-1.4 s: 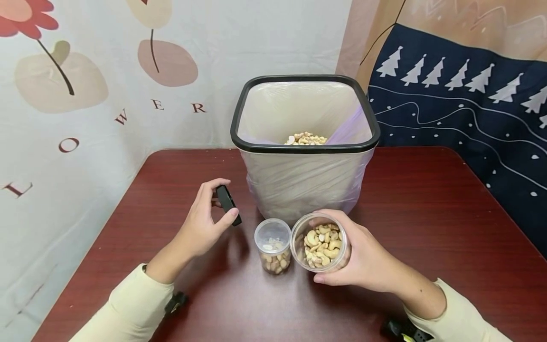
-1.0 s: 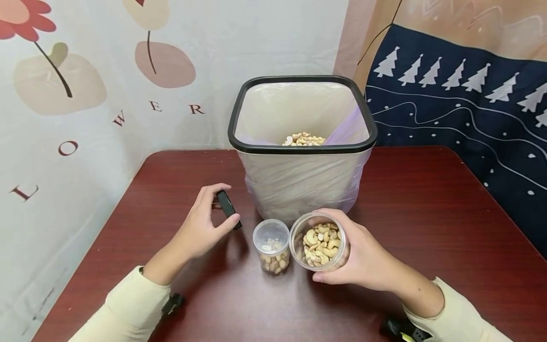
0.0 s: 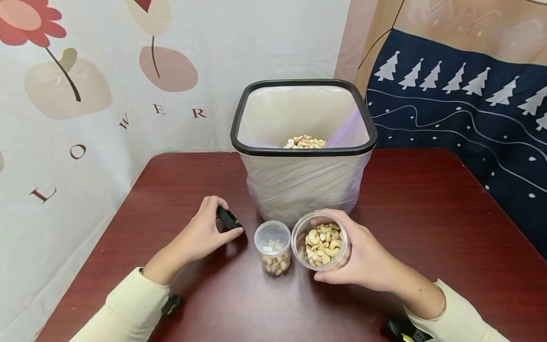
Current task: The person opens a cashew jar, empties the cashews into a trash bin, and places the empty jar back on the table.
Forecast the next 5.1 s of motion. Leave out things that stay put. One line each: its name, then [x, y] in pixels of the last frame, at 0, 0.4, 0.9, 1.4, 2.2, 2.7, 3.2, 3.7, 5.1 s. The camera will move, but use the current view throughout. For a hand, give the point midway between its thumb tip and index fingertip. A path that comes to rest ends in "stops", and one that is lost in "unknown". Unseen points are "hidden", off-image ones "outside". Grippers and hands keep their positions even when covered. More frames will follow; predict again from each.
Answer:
black jar lid: [228, 219] [230, 224] [230, 228] stops
wide clear plastic jar: [320, 242] [320, 242] [320, 241] [322, 239] [322, 240] [321, 241] [322, 239] [324, 236] [339, 228]
bunch of cashews: [323, 244] [323, 244] [322, 243] [324, 241] [324, 242] [324, 242] [324, 241] [326, 238] [341, 231]
left hand: [226, 220] [226, 217] [227, 224] [228, 229] [232, 186] [224, 129] [235, 117] [241, 128] [221, 126]
right hand: [307, 246] [307, 246] [306, 244] [309, 243] [308, 243] [307, 245] [307, 243] [310, 240] [324, 232]

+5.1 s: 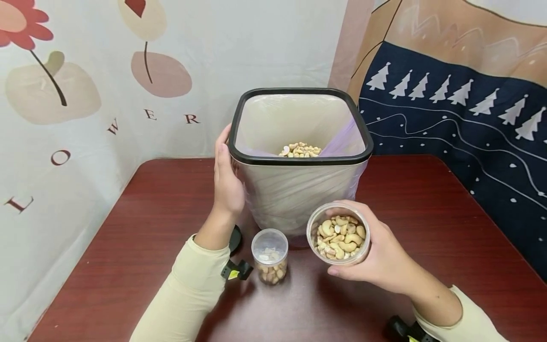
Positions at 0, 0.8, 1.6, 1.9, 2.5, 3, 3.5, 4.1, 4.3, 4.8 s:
wide clear plastic jar: [338, 235] [394, 181] [400, 130] [395, 117] [384, 111] [361, 105] [344, 98] [326, 94] [321, 94] [320, 92]
bunch of cashews: [339, 237] [392, 185] [400, 137] [394, 124] [382, 121] [364, 113] [351, 107] [332, 104] [327, 103] [326, 100]
right hand: [323, 238] [371, 182] [381, 129] [377, 112] [365, 106] [345, 101] [329, 99] [313, 96] [309, 95] [308, 90]

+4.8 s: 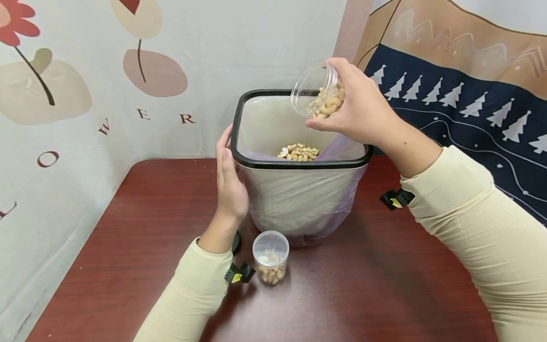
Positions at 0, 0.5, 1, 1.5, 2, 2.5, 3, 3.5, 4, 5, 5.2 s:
right hand: [309, 93] [310, 93] [306, 95] [304, 97] [305, 101] [309, 100] [313, 100] [312, 101] [310, 105] unknown

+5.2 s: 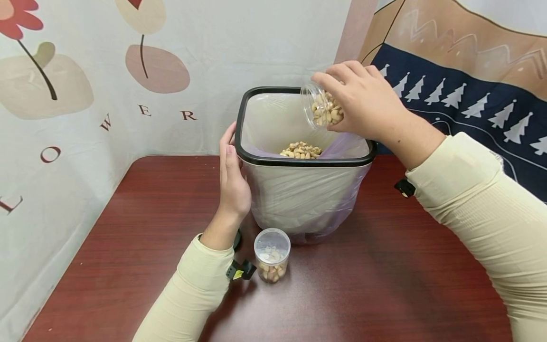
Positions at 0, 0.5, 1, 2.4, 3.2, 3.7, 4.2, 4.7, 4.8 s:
bunch of cashews: [327, 111] [332, 105] [338, 106] [319, 119] [333, 113] stops
right hand: [314, 103] [319, 96] [326, 96] [322, 99] stops

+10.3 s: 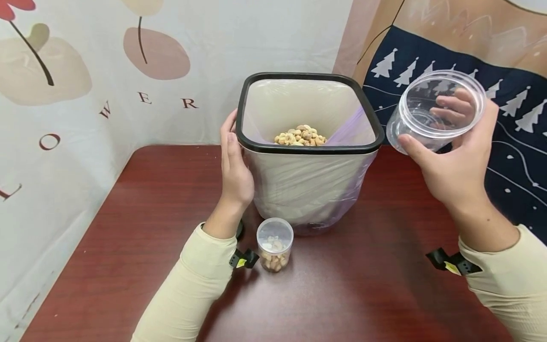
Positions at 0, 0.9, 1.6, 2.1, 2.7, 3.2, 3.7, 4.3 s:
wide clear plastic jar: [433, 114] [420, 162] [393, 192] [364, 212] [347, 220] [329, 227] [322, 229] [320, 232]
right hand: [424, 112] [412, 158] [383, 187] [355, 210] [338, 219] [321, 227] [313, 230] [311, 233]

